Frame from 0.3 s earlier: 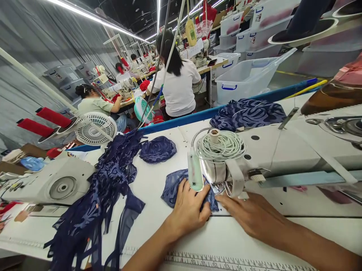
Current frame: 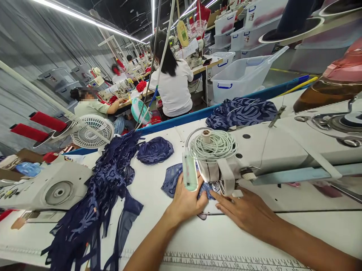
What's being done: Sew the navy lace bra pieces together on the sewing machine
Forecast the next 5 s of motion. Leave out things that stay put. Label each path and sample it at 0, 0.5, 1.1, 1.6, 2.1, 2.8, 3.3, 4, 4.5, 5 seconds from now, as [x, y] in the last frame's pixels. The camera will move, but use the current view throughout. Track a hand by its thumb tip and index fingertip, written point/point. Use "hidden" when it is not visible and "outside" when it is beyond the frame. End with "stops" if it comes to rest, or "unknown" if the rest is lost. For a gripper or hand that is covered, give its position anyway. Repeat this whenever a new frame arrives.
left hand: [203, 192]/[209, 183] [203, 199]/[214, 200] [197, 189]/[202, 192] [217, 206]/[213, 212] [199, 188]/[202, 194] [204, 192]/[209, 197] [204, 194]/[208, 197] [199, 196]/[210, 196] [201, 195]/[211, 196] [198, 198]/[210, 198]
right hand: [219, 201]/[210, 192] [240, 183]/[241, 189] [241, 188]/[241, 193] [227, 207]/[225, 213] [231, 205]/[219, 205] [232, 197]/[220, 199] [230, 198]/[220, 197] [230, 197]/[217, 196] [229, 197]/[217, 193] [228, 196]/[214, 192]

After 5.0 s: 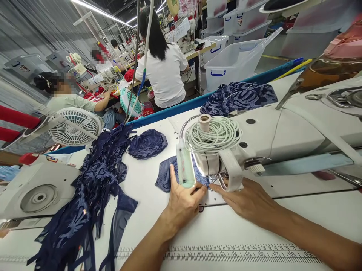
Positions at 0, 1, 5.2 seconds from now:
navy lace bra cup piece: [174, 173] [173, 174] [167, 178]
left hand: [194, 191]/[207, 190] [197, 188]/[208, 189] [177, 195]/[181, 199]

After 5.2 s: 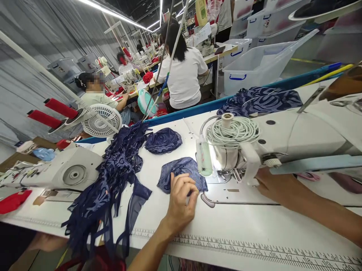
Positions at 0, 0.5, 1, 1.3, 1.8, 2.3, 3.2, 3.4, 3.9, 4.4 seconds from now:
navy lace bra cup piece: [182, 172] [185, 176] [175, 183] [141, 219] [136, 221] [176, 206] [233, 259] [233, 257] [225, 242] [224, 256]
navy lace bra cup piece: [163, 141] [163, 141] [163, 141] [163, 141] [154, 144] [171, 164] [253, 265] [253, 263] [248, 264] [244, 268]
left hand: [191, 188]/[194, 192] [173, 178]/[178, 176] [162, 178]/[169, 180] [138, 195]/[143, 203] [126, 195]/[132, 200] [183, 213]/[178, 203] [236, 214]/[235, 214] [236, 212]/[236, 213] [227, 217]/[227, 224] [221, 221]/[227, 222]

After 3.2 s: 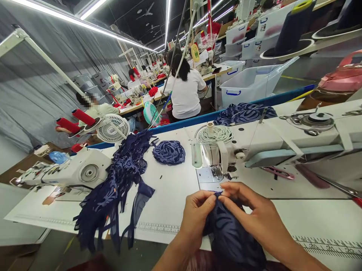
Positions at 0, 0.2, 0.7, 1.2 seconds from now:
navy lace bra cup piece: [218, 230] [218, 228] [213, 218] [211, 226]
navy lace bra cup piece: [233, 235] [233, 234] [230, 235] [226, 236]
left hand: [220, 195]/[221, 200] [220, 194]/[222, 199] [214, 199]/[215, 206] [210, 202]/[215, 204]
right hand: [223, 195]/[221, 186] [223, 194]/[221, 185] [218, 205]/[220, 208] [218, 204]/[214, 201]

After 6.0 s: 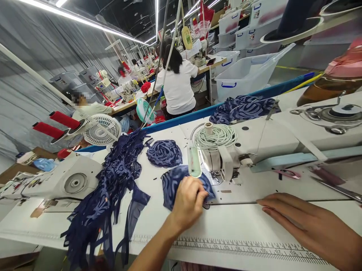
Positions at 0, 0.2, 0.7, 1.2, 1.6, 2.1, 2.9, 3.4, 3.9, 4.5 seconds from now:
navy lace bra cup piece: [181, 184] [177, 183] [170, 171] [174, 163] stops
navy lace bra cup piece: [180, 187] [175, 185] [183, 179] [192, 187] [192, 181] [190, 179] [191, 181] [191, 181] [190, 179] [190, 178]
left hand: [199, 187]/[200, 193] [198, 185]/[198, 190] [162, 160]/[169, 165] [207, 189]/[211, 186] [206, 185]/[212, 176] [201, 188]/[208, 180] [155, 182]/[157, 185] [206, 195]/[210, 191] [203, 186]/[203, 182] [212, 186]/[206, 186]
right hand: [277, 210]/[260, 206] [262, 211]/[247, 209] unknown

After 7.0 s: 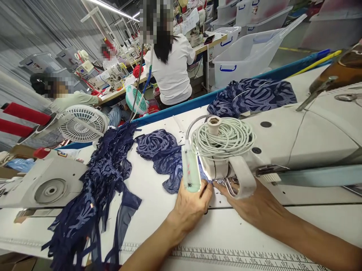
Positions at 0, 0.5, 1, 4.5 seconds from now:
left hand: [204, 188]/[211, 193] [199, 190]/[209, 190] [204, 189]/[210, 189] [195, 187]/[209, 181]
right hand: [233, 189]/[212, 181] [237, 190]/[212, 180] [241, 191]/[234, 193] [241, 191]/[231, 187]

